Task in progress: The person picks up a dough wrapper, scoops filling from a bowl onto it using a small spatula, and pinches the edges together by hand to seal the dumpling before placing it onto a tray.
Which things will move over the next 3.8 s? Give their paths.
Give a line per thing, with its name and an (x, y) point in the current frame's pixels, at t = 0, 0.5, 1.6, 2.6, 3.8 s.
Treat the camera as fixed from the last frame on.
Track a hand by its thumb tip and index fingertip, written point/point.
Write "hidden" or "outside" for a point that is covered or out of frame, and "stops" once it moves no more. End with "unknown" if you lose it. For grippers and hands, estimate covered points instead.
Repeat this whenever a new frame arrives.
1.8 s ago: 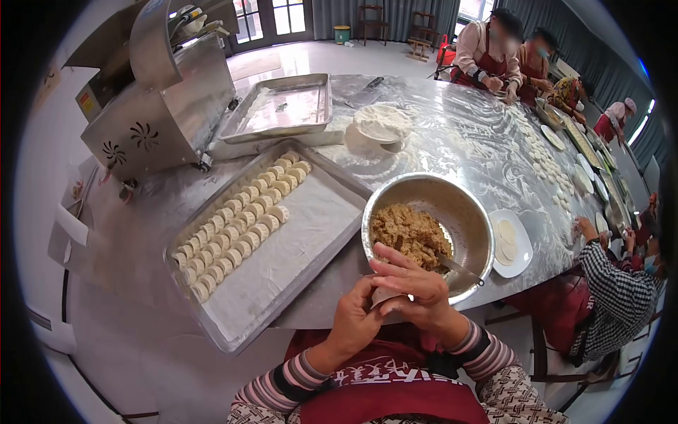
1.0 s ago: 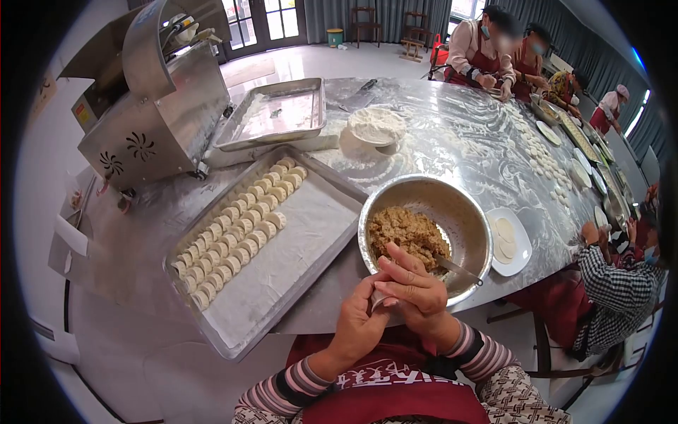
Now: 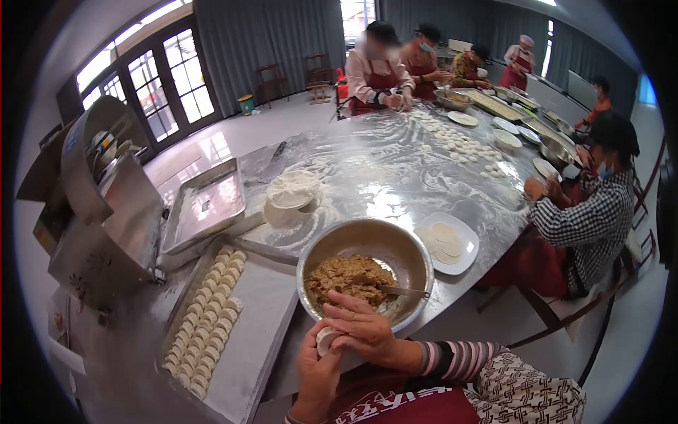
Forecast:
crescent-shaped dumpling: (327, 338) (339, 350) hidden hidden (315, 346)
left hand: (339, 343)/(329, 321) (320, 345)/(340, 325) (313, 338)/(354, 332) (298, 333)/(346, 329) (296, 345)/(322, 326)
right hand: (335, 341)/(327, 323) (343, 344)/(333, 337) (348, 369)/(338, 357) (337, 365)/(322, 358) (326, 347)/(316, 340)

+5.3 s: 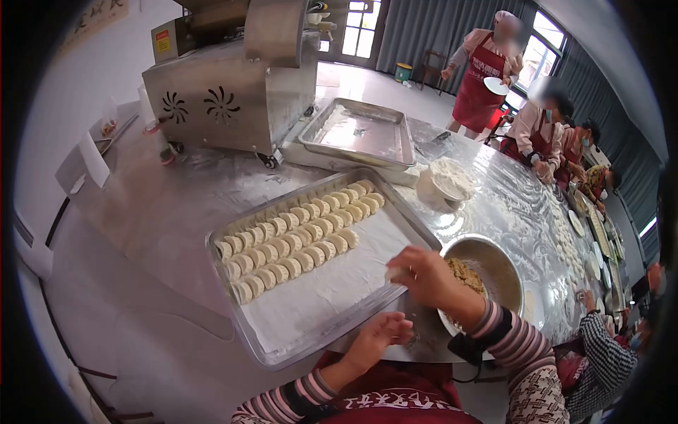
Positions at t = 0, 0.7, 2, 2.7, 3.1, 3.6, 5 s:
crescent-shaped dumpling: (396, 273) (361, 230) stops
round dough wrapper: hidden hidden (529, 301) (529, 301) (524, 299) (526, 300) (416, 336)
left hand: (392, 323)/(405, 319) (394, 338)/(399, 319) (394, 334)/(399, 318) (404, 337)/(408, 325) (404, 335)/(408, 325) (405, 336)/(410, 324) (424, 333)/(424, 326)
right hand: (395, 278)/(390, 268) (364, 227)/(368, 226) (501, 321)/(503, 310) (538, 330)/(541, 327) (529, 297)/(531, 299) (530, 296)/(534, 296) (502, 338)/(511, 326)

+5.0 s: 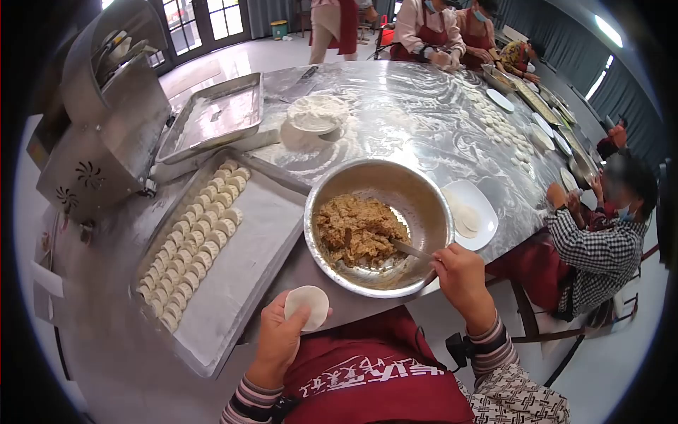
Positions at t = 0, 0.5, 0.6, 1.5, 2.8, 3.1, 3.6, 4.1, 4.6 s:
round dough wrapper: (306, 307) (311, 309) (311, 308) (303, 287) (305, 268) (300, 284) (314, 284) (329, 269) (338, 285)
small flat metal spatula: (417, 253) (412, 244) (397, 256) (381, 241) (388, 275) (377, 270) (384, 253) (355, 293) (384, 265)
left hand: (307, 304)/(310, 293) (312, 300)/(317, 293) (313, 300)/(316, 293) (286, 276)/(305, 269) (268, 256)/(301, 246) (267, 272)/(297, 264) (281, 270)/(312, 262) (296, 254)/(333, 248) (308, 260)/(346, 260)
right hand: (430, 269)/(435, 252) (418, 245)/(417, 239) (410, 259)/(409, 252) (403, 227)/(394, 232) (402, 285)/(400, 277) (385, 274)/(383, 268) (419, 243)/(409, 243) (383, 323)/(379, 319) (419, 246)/(411, 249)

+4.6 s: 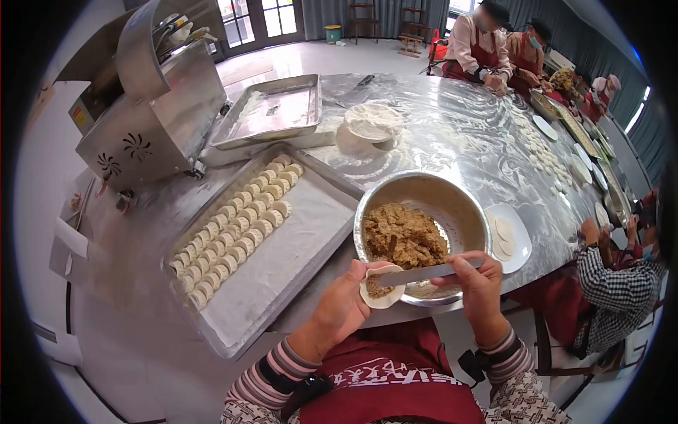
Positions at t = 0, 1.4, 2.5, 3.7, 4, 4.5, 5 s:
round dough wrapper: (381, 286) (367, 300) (375, 297) (388, 295) stops
small flat metal spatula: (426, 273) (421, 281) (444, 260) (450, 265) stops
left hand: (357, 259)/(391, 264) (350, 278)/(375, 281) (355, 278)/(380, 277) (397, 305)/(389, 271) (399, 313)/(397, 282) (396, 304)/(396, 285) (395, 308)/(392, 286)
right hand: (461, 259)/(453, 262) (438, 288)/(435, 283) (452, 271)/(450, 265) (409, 302)/(421, 274) (402, 307)/(403, 289) (405, 306)/(408, 293) (406, 301)/(409, 293)

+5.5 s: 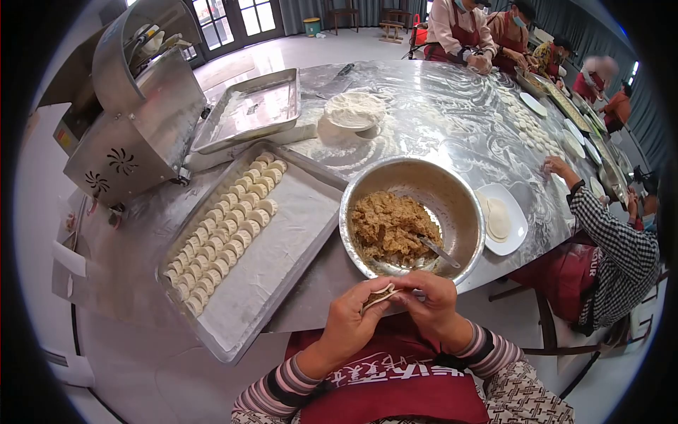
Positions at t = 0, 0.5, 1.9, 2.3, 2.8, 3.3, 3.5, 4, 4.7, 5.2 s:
round dough wrapper: (379, 295) (379, 289) (380, 286) (375, 280) (376, 287) (377, 286) (375, 288) (379, 293) (372, 291) (374, 290)
left hand: (385, 301)/(387, 279) (382, 296)/(379, 275) (383, 296)/(388, 273) (375, 287)/(368, 263) (380, 292)/(377, 264) (384, 295)/(381, 266) (385, 298)/(380, 269) (379, 300)/(384, 266) (380, 302)/(371, 264) (379, 302)/(371, 265)
right hand: (394, 294)/(397, 285) (392, 294)/(397, 280) (393, 292)/(402, 284) (389, 287)/(395, 276) (387, 291)/(394, 282) (390, 290)/(398, 284) (385, 293)/(389, 281) (379, 302)/(383, 292) (381, 297)/(379, 294) (375, 297)/(378, 287)

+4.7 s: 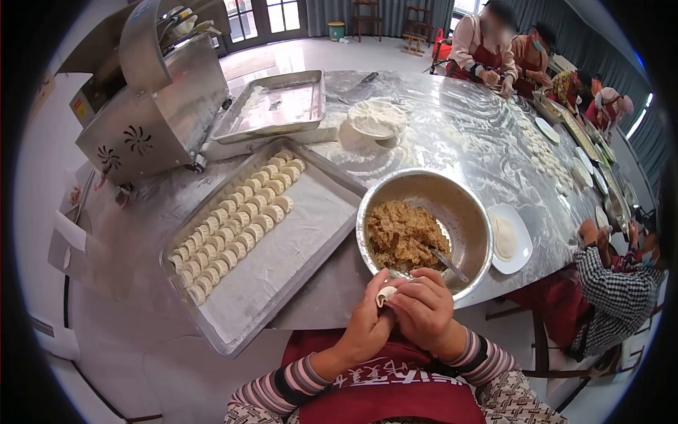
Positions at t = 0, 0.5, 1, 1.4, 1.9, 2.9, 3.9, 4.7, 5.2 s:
round dough wrapper: (386, 296) (387, 294) (390, 292) (391, 300) (396, 304) (404, 308) (398, 304) stops
small flat metal spatula: (449, 265) (449, 265) (449, 265) (449, 265) (450, 259) (456, 299) (459, 260) (446, 266) hidden
left hand: (391, 307)/(385, 270) (390, 307)/(385, 270) (390, 304)/(387, 271) (389, 303)/(394, 276) (394, 304)/(402, 281) (401, 307)/(406, 280) (395, 303)/(404, 283) (400, 310)/(403, 276) (399, 313)/(402, 283)
right hand: (394, 301)/(394, 298) (388, 301)/(393, 292) (389, 301)/(394, 282) (439, 271)/(454, 235) (450, 264)/(450, 259) (493, 301)/(487, 291) (497, 255)/(491, 251) (400, 313)/(411, 295) (394, 311)/(400, 284)

